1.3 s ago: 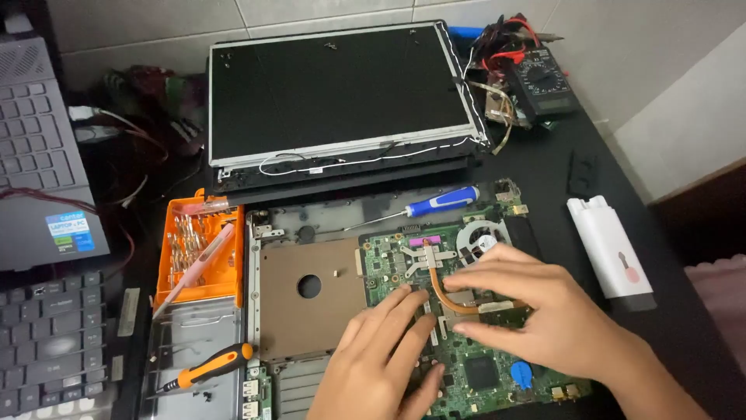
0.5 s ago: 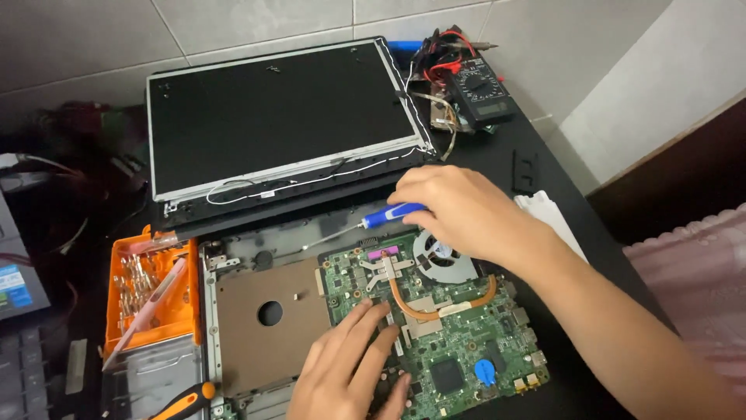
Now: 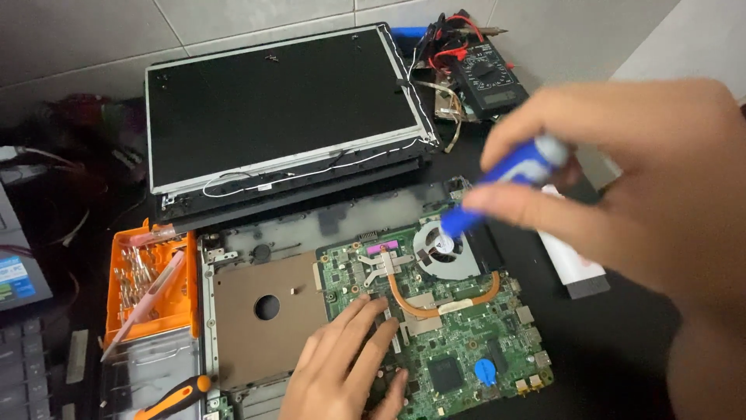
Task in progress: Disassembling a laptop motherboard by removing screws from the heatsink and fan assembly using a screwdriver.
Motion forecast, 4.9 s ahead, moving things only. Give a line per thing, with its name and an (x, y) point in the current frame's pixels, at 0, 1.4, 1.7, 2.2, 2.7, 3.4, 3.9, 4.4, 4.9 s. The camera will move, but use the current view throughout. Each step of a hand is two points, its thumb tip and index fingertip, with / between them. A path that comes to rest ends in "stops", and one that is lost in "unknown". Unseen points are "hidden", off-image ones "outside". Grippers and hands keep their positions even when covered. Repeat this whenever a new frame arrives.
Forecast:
blue and grey screwdriver: (469, 215) (453, 256) (450, 262) (449, 260) (448, 257) (456, 251) (441, 277) (450, 261) (450, 262)
left hand: (406, 367)/(401, 323) (492, 392)/(489, 364) (494, 394)/(489, 366) (492, 395)/(485, 364) (493, 398)/(486, 367) (498, 401)/(487, 367) (492, 398)/(485, 369) (497, 401)/(487, 368) (499, 404)/(489, 367)
right hand: (477, 203)/(492, 167) (426, 250)/(465, 235) (437, 255)/(483, 240) unknown

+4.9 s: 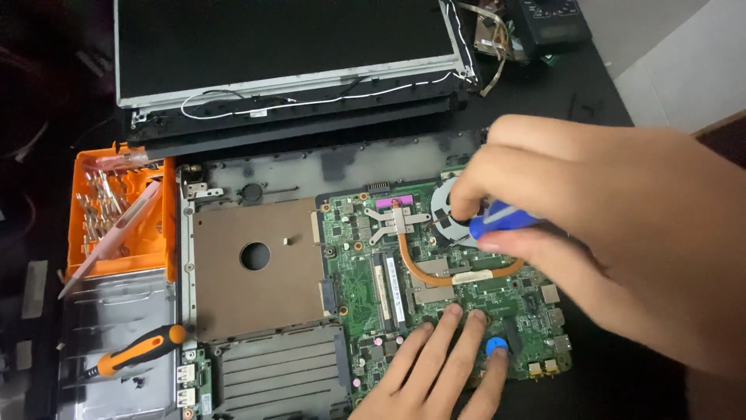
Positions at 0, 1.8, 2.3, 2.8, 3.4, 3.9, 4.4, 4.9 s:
blue and grey screwdriver: (485, 225) hidden hidden (487, 210) (489, 238) (485, 227) (496, 220) (494, 227)

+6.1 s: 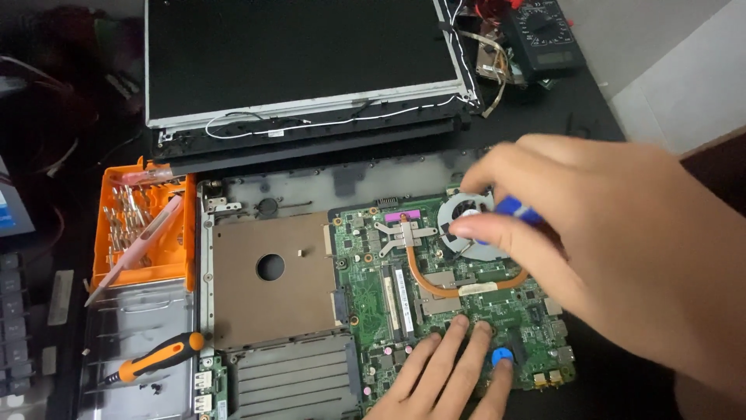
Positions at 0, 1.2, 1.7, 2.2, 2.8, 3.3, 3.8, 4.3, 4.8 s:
blue and grey screwdriver: (505, 209) (488, 239) (496, 248) (509, 228) (495, 232) (510, 224) (515, 212) (505, 228) (506, 234)
right hand: (471, 228)/(477, 194) (465, 220)/(467, 178) (502, 229)/(450, 188) (477, 235)/(463, 201) (497, 236)/(465, 208) (482, 239)/(492, 213) (471, 230)/(485, 183) (470, 251)/(470, 205) (491, 245)/(464, 193)

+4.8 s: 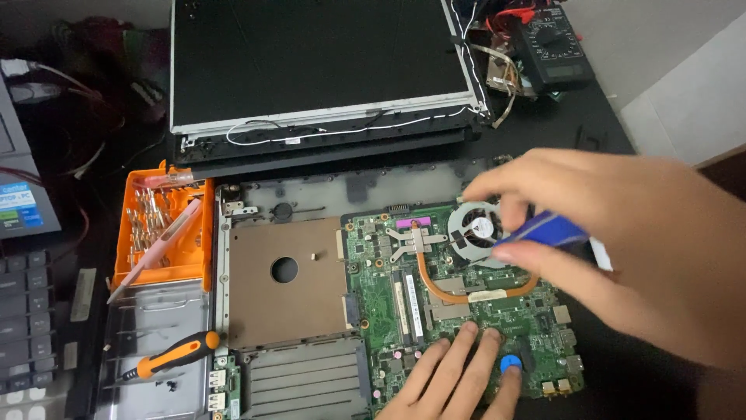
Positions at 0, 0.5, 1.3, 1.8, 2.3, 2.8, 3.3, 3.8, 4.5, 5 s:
blue and grey screwdriver: (514, 240) (506, 248) (514, 259) (512, 256) (512, 233) (504, 249) (511, 231) (523, 219) (499, 247) (495, 260)
right hand: (499, 251)/(473, 199) (490, 261)/(474, 223) (490, 244)/(504, 174) (509, 246)/(477, 205) (491, 250)/(487, 180) (517, 247)/(474, 212) (485, 244)/(458, 216) (472, 234)/(485, 172) (465, 270)/(443, 209) (481, 229)/(452, 207)

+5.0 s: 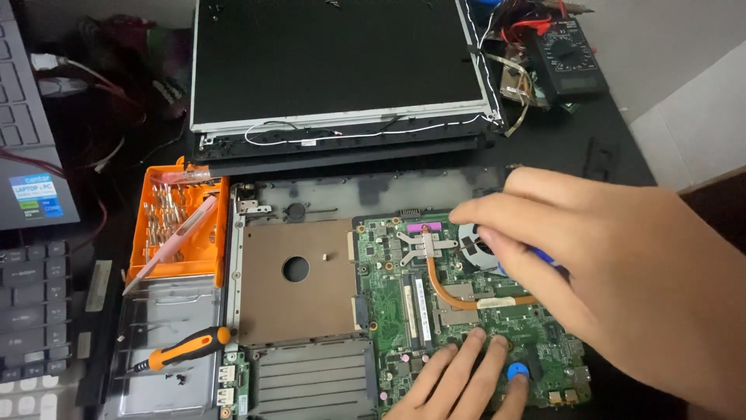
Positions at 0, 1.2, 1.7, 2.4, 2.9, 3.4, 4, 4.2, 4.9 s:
blue and grey screwdriver: (508, 267) (510, 258) (509, 256) (511, 259) (524, 244) (518, 253) (516, 252) (517, 257) (516, 261)
right hand: (496, 236)/(467, 213) (511, 268)/(486, 229) (510, 241)/(485, 219) (506, 232)/(493, 211) (503, 220)/(541, 199) (515, 262)/(487, 214) (508, 223)/(501, 223) (518, 261)/(475, 241) (515, 264)/(488, 252)

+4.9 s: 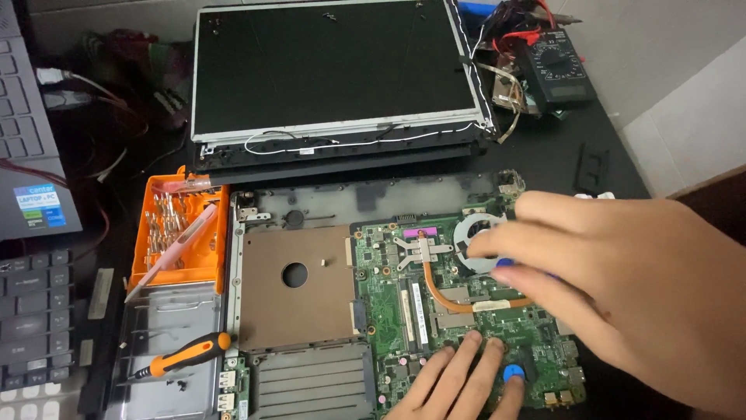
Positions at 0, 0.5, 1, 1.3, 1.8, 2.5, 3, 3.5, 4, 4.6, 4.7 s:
blue and grey screwdriver: (507, 265) (511, 250) (518, 252) (519, 254) (513, 255) (499, 264) (506, 259) (517, 234) (505, 252) (513, 238) (506, 255)
left hand: (528, 402)/(520, 373) (523, 393)/(519, 372) stops
right hand: (506, 268)/(480, 257) (493, 223)/(524, 207) (510, 262)/(484, 219) (498, 213)/(526, 201) (518, 259)/(483, 215) (501, 255)/(462, 226) (498, 248)/(482, 210) (486, 256)/(477, 179) (494, 268)/(473, 211) (495, 250)/(490, 203) (498, 241)/(497, 209)

